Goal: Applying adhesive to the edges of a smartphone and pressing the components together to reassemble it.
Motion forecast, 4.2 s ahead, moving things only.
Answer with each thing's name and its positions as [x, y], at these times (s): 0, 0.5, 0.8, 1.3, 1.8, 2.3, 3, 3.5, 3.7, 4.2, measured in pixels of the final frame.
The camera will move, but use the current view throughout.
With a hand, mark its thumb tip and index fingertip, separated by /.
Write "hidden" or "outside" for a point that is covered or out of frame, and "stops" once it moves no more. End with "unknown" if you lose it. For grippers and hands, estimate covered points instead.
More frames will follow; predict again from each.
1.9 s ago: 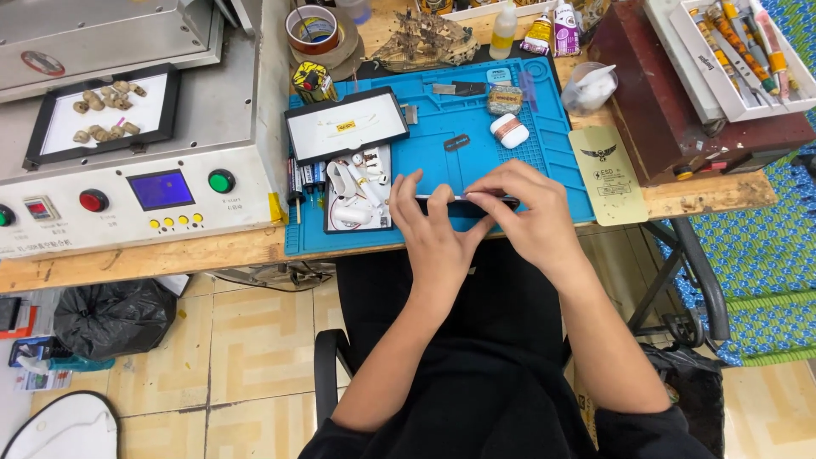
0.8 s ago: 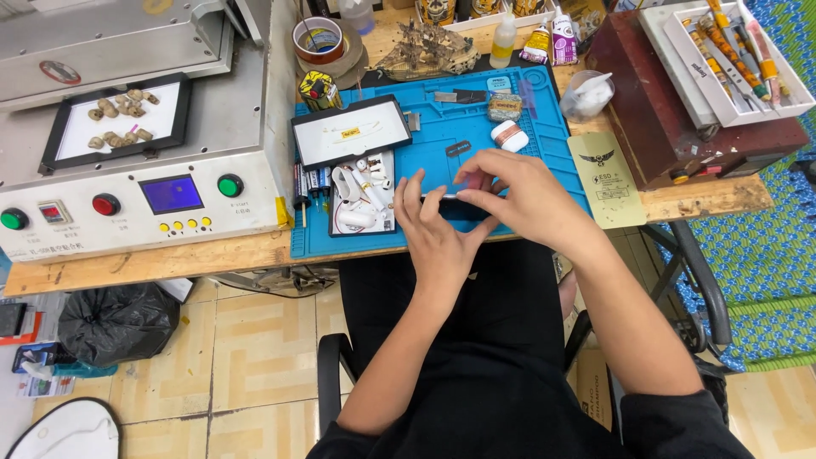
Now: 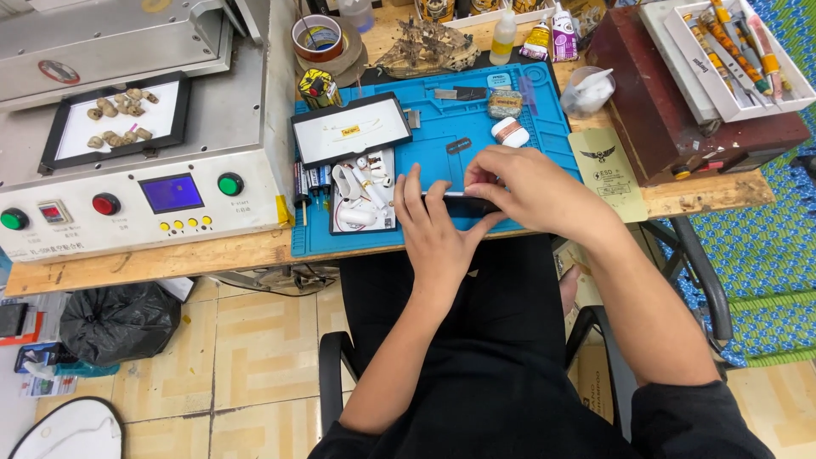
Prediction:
dark Samsung smartphone: [462, 204] [460, 206] [459, 213] [473, 210] [482, 183] [476, 183] [478, 183] [483, 185] [481, 190] [476, 189]
thin purple plastic pry film: [481, 177] [483, 183] hidden hidden hidden hidden hidden [516, 165] hidden hidden
left hand: [499, 216]/[447, 187] [499, 219]/[446, 191] [476, 225]/[432, 213] [469, 222]/[425, 213] [492, 191]/[472, 175] [522, 199]/[474, 171] [522, 199]/[473, 169] [518, 205]/[483, 187] [504, 206]/[481, 200] [500, 210]/[485, 208]
right hand: [470, 188]/[473, 191] [477, 196]/[479, 195] [484, 222]/[481, 216] [499, 249]/[491, 238] [492, 181]/[492, 179] [495, 171]/[500, 172] [507, 171]/[513, 172] [504, 174]/[509, 175] [503, 184]/[507, 183] [505, 199]/[505, 187]

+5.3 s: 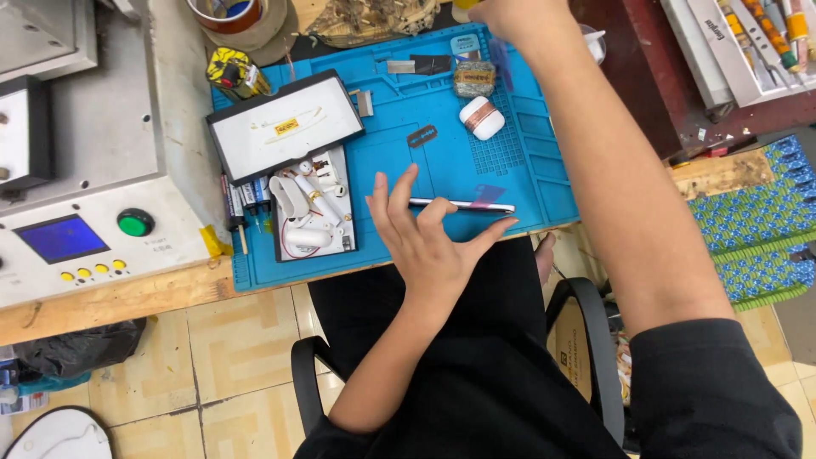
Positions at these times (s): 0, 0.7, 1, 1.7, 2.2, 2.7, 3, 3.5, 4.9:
squeeze bottle with yellow band: [464, 9] outside outside [536, 261] [532, 259] [573, 99] [534, 70] [528, 60] [534, 59]
right hand: [466, 15]/outside outside outside [504, 269]/[527, 232] [500, 263]/[524, 232] [549, 109]/[578, 81] [521, 70]/[555, 42] [515, 62]/[550, 37] unknown

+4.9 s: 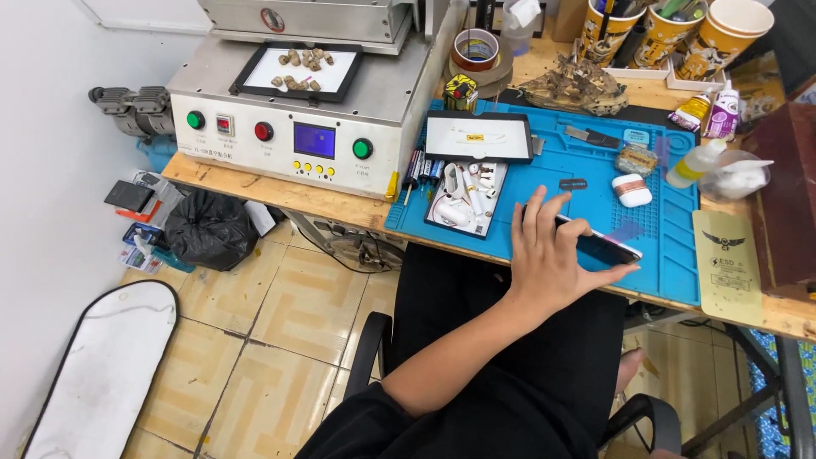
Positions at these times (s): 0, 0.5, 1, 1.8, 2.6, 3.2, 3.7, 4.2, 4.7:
dark Samsung smartphone: [597, 244] [611, 235] [593, 232] [582, 228] stops
thin purple plastic pry film: [625, 233] [638, 224] [619, 213] stops
patterned earbud case with gold label: [636, 161] [636, 161] [636, 161] [632, 149] [617, 334] [597, 349] [530, 360] [524, 364] [515, 331]
white wireless earbud: hidden hidden hidden [638, 350] [673, 343] [606, 354] [535, 360] [531, 363] [519, 340]
left hand: [630, 266]/[584, 235] [645, 264]/[611, 213] [620, 255]/[608, 208] [632, 167]/[644, 146] [607, 326]/[614, 299] [594, 334]/[608, 312] [525, 341]/[542, 334] [525, 343]/[542, 336] [505, 329]/[515, 303]

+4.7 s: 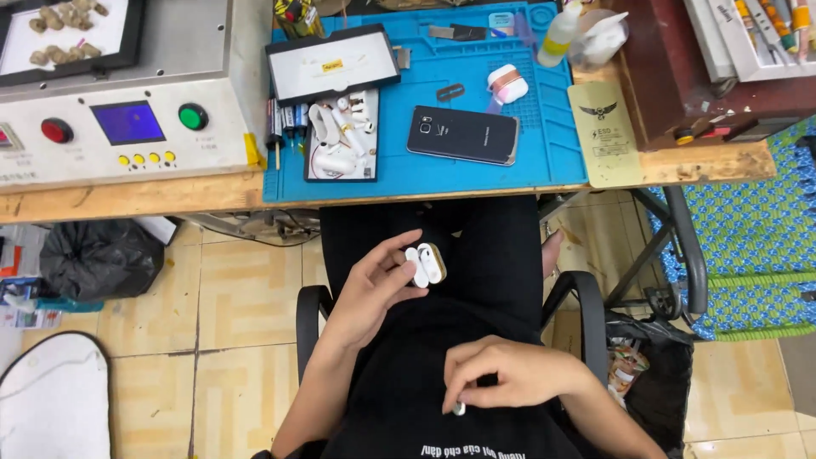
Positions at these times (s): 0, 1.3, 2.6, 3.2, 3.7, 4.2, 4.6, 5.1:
thin purple plastic pry film: [495, 107] [495, 107] [495, 107] [495, 107] [495, 107] [512, 125] hidden hidden
patterned earbud case with gold label: [426, 264] [427, 271] [414, 270] [488, 31] stops
white wireless earbud: [459, 408] [419, 259] hidden hidden hidden hidden hidden hidden
left hand: [414, 266]/[420, 235] [426, 286]/[423, 241] [412, 266]/[406, 252] [459, 196]/[461, 150] [463, 167]/[470, 104] [457, 160]/[471, 122] [485, 165]/[474, 150] [520, 161]/[477, 152]
right hand: [456, 401]/[444, 410] [439, 279]/[444, 249] [414, 289]/[411, 257] [490, 22]/[504, 15] [510, 13]/[509, 7] [500, 116]/[503, 98] [495, 137]/[495, 131] [497, 131]/[495, 132]

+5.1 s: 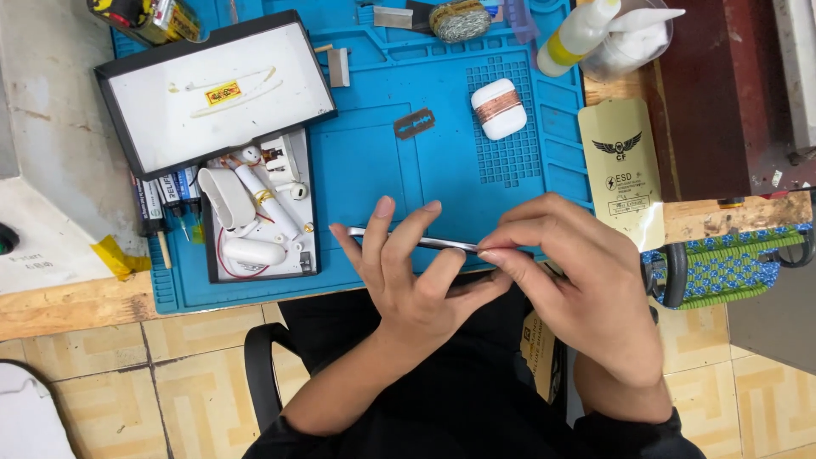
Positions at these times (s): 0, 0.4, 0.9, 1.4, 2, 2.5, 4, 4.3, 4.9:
thin purple plastic pry film: hidden hidden hidden [521, 215] [509, 213] [493, 206] [512, 206] stops
right hand: [489, 250]/[485, 244] [484, 244]/[486, 236] [491, 242]/[493, 240] [502, 235]/[508, 238] [489, 242]/[494, 239] [474, 246]/[483, 241] [496, 247]/[505, 245] [495, 246]/[501, 243] [496, 256]/[500, 251]

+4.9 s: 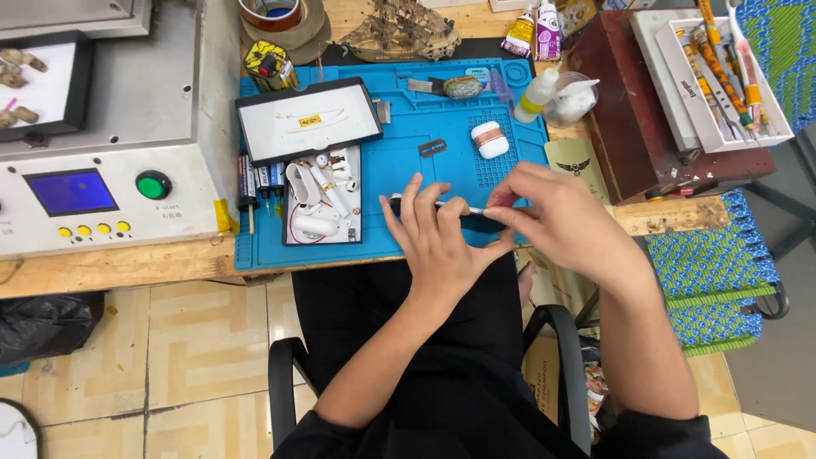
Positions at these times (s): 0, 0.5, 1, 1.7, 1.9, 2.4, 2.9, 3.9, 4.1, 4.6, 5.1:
dark Samsung smartphone: [449, 214] [429, 215] stops
squeeze bottle with yellow band: [537, 96] [546, 94] [535, 97] [514, 282] [515, 276] [514, 272] [556, 190] [517, 148] stops
thin purple plastic pry film: [501, 199] [471, 197] stops
left hand: [508, 223]/[463, 213] [476, 230]/[433, 214] [483, 230]/[432, 208] [472, 232]/[434, 216] [473, 231]/[434, 217] [476, 232]/[436, 218] [480, 232]/[436, 220] [476, 232]/[433, 219] stops
right hand: [492, 210]/[494, 206] [524, 98]/[572, 78] [521, 104]/[552, 81] [485, 285]/[521, 262] [487, 280]/[522, 259] [488, 274]/[517, 257] [532, 200]/[566, 172] [513, 180]/[531, 164] [461, 207]/[464, 189] [459, 208]/[459, 207] [462, 205]/[467, 205]

